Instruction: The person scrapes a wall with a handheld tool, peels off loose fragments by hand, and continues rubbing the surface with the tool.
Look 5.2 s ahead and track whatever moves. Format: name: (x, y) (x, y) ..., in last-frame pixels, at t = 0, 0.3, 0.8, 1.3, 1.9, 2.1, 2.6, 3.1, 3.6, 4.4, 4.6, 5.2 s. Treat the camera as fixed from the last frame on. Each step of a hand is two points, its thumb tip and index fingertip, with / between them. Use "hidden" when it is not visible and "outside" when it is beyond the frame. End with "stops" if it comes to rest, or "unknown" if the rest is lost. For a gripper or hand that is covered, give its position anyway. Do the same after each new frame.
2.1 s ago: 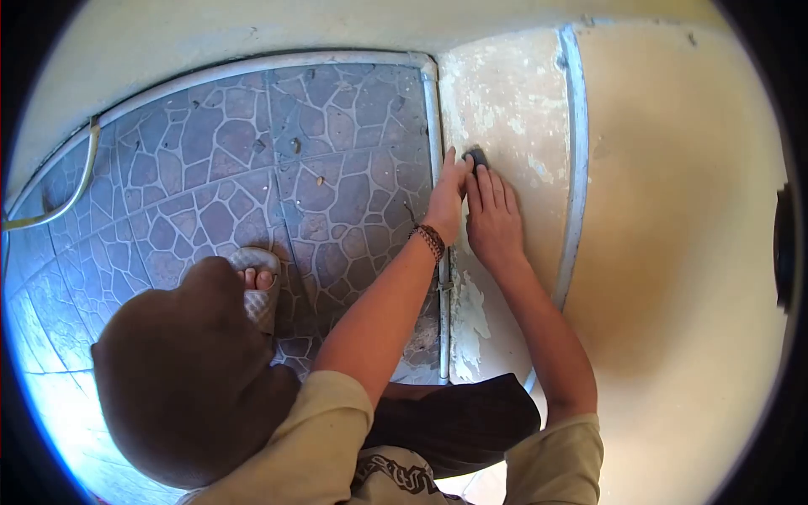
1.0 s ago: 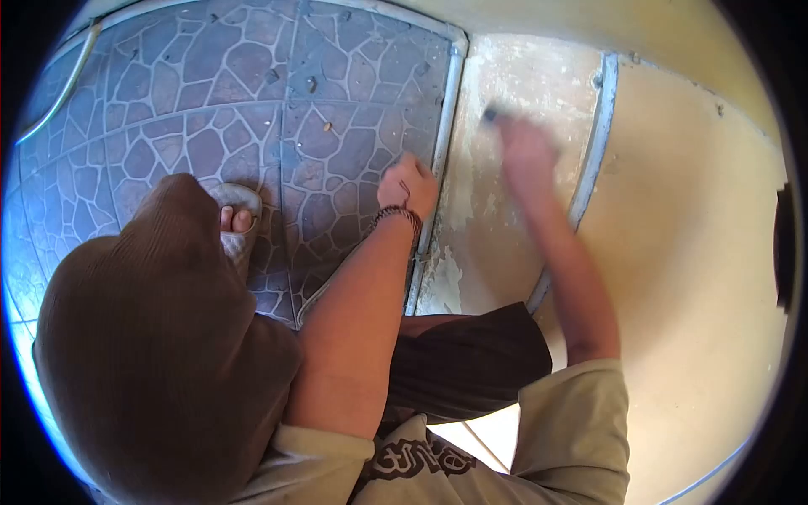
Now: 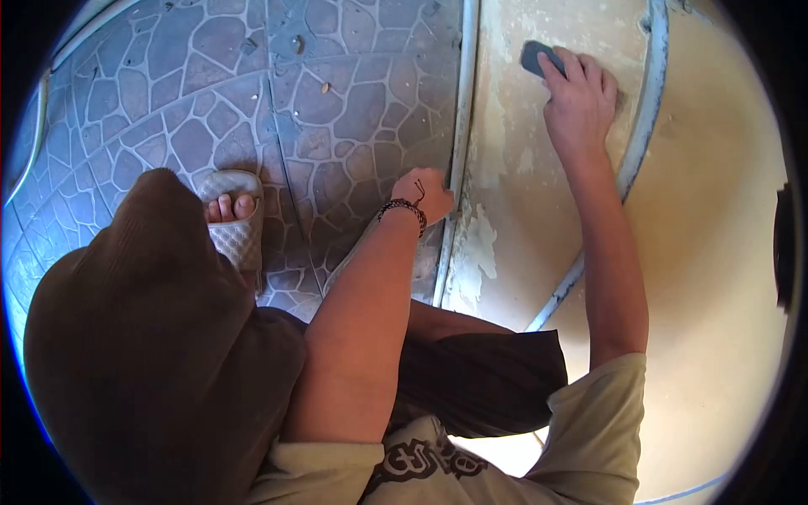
dark sandpaper-wrapped sanding block: (543, 61) (535, 95) (541, 90) (522, 188) (500, 83) (510, 40) (492, 85) (494, 72) (492, 92) (480, 160) (482, 172) (505, 170)
left hand: (450, 195)/(437, 192) (453, 183)/(440, 181) (457, 203)/(447, 201) (493, 163)/(483, 152) (476, 181)/(477, 182) (460, 175)/(462, 178) (449, 181)/(449, 183) (446, 140)/(442, 142) (450, 154)/(444, 157) (437, 168)/(432, 171) (451, 192)/(446, 196) (443, 198)/(437, 198)
right hand: (536, 114)/(531, 93) (547, 130)/(545, 106) (551, 127)/(551, 102) (532, 212)/(524, 184) (507, 109)/(507, 93) (518, 64)/(517, 49) (507, 102)/(502, 88) (506, 111)/(494, 90) (512, 84)/(514, 76) (486, 167)/(486, 157) (488, 195)/(488, 181) (502, 206)/(505, 198)

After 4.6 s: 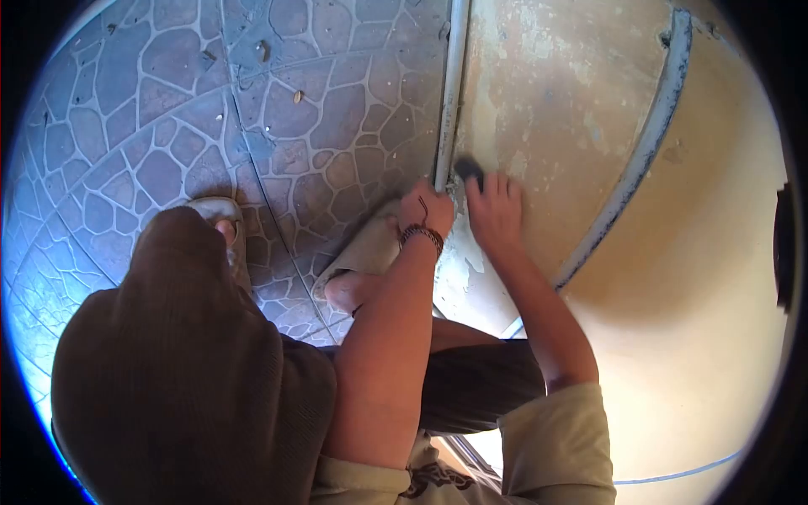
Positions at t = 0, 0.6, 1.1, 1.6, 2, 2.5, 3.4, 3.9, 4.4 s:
dark sandpaper-wrapped sanding block: (470, 172) (493, 172) (483, 194) (474, 228) (475, 223) (473, 190) (503, 151) (467, 201) (496, 188)
left hand: (437, 194)/(432, 197) (428, 198)/(422, 196) (422, 223)/(420, 224) (475, 227)/(469, 232) (484, 230)/(459, 215) (486, 205)/(462, 183) (515, 167)/(493, 136) (474, 217)/(455, 191) (490, 210)/(483, 181)
right hand: (475, 196)/(476, 181) (490, 209)/(494, 200) (486, 218)/(490, 205) (481, 269)/(486, 252) (595, 331)/(608, 325) (572, 353)/(580, 356) (554, 355)/(565, 359) stops

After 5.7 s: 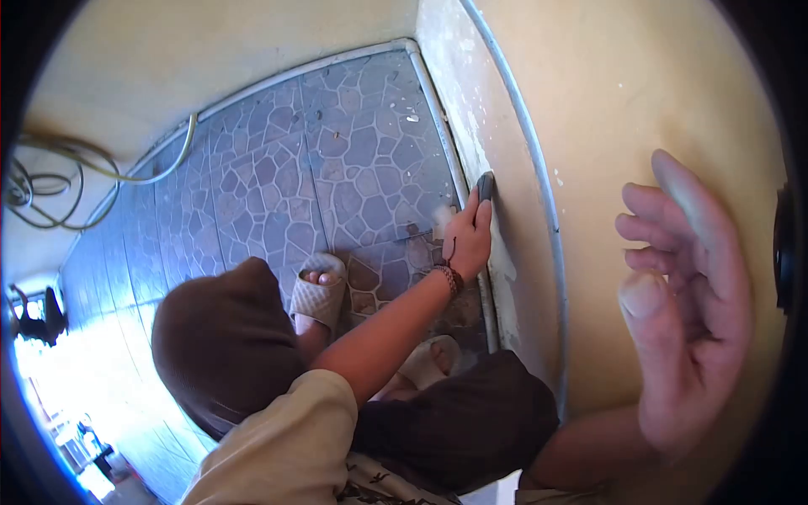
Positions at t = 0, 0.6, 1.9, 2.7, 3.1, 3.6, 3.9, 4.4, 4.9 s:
dark sandpaper-wrapped sanding block: (486, 191) (456, 125) (474, 160) (482, 227) (487, 252) (479, 233) (476, 217) (466, 194) (461, 191)
left hand: (487, 203)/(475, 189) (460, 132)/(453, 126) (487, 176)/(462, 159) (495, 241)/(472, 222) (495, 271)/(477, 246) (480, 253)/(469, 227) (482, 233)/(466, 212) (470, 206)/(460, 191) (463, 205)/(453, 184)
right hand: (647, 277)/(673, 168) (743, 281)/(763, 220) unknown

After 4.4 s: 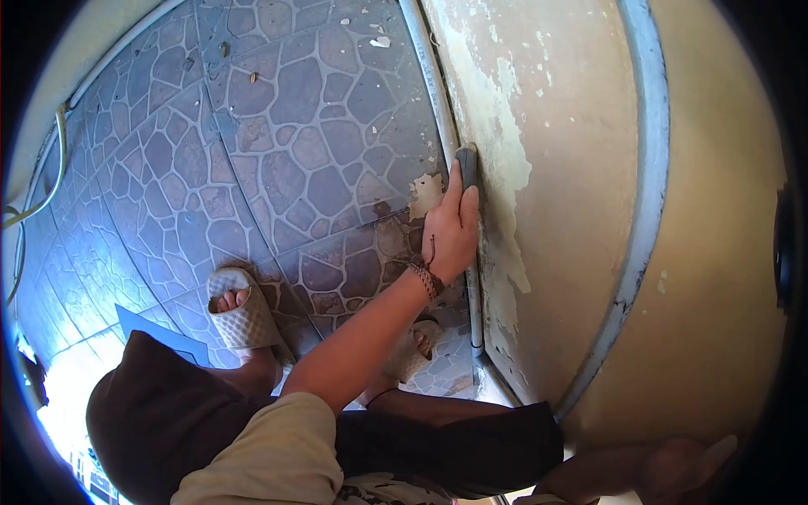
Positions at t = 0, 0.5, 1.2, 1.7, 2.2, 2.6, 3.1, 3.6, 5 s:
dark sandpaper-wrapped sanding block: (467, 170) (461, 167) (466, 205) (460, 182) (468, 148) (453, 96) (461, 100) (459, 95) (436, 18)
left hand: (475, 192)/(455, 161) (464, 190)/(447, 153) (475, 218)/(451, 186) (468, 202)/(442, 175) (477, 160)/(453, 141) (459, 106)/(441, 97) (465, 110)/(450, 98) (461, 101)/(445, 91) (453, 31)/(420, 17)

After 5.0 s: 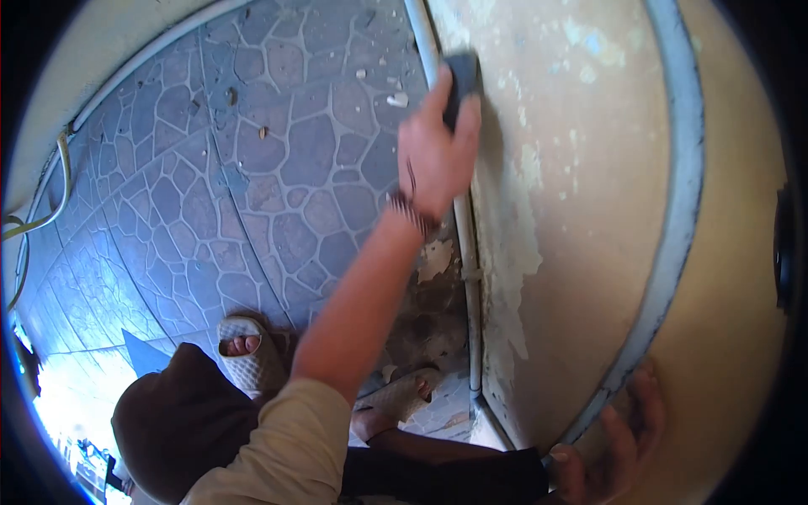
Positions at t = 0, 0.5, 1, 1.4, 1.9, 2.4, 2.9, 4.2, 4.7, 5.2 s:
dark sandpaper-wrapped sanding block: (461, 86) (490, 130) (509, 171) (521, 217) (490, 183) (510, 189) (528, 266) (544, 336) (566, 279) (582, 69)
left hand: (478, 106)/(443, 80) (503, 153)/(468, 111) (528, 197)/(489, 152) (529, 256)/(499, 209) (507, 203)/(473, 168) (523, 229)/(486, 179) (535, 304)/(507, 256) (548, 354)/(533, 310) (571, 326)/(552, 267) (610, 129)/(553, 40)
right hand: (562, 450)/(609, 402) (557, 442)/(599, 403) (564, 439)/(601, 409) (560, 449)/(600, 415) (565, 456)/(602, 414) (557, 444)/(593, 410) (558, 447)/(600, 409) outside outside outside/(632, 496)

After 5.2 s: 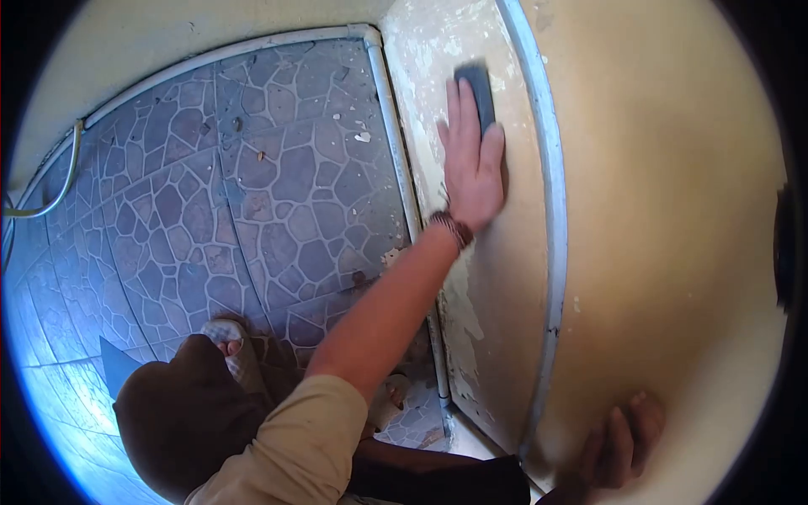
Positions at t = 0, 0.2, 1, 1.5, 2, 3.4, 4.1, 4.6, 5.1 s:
dark sandpaper-wrapped sanding block: (477, 97) (515, 275) (527, 195) (520, 224) (529, 216) (446, 13) (449, 88) (446, 113) (443, 138)
left hand: (497, 128)/(461, 83) (523, 292)/(499, 243) (545, 230)/(509, 178) (529, 258)/(500, 209) (537, 258)/(513, 208) (464, 31)/(431, 11) (472, 118)/(448, 78) (479, 142)/(454, 104) (456, 167)/(432, 131)
right hand: (603, 425)/(618, 410) (637, 404)/(657, 383) (631, 392)/(647, 374) (645, 423)/(661, 379) (625, 392)/(641, 361) (631, 425)/(644, 366) (638, 438)/(672, 381) (631, 437)/(665, 379) (629, 437)/(655, 381)

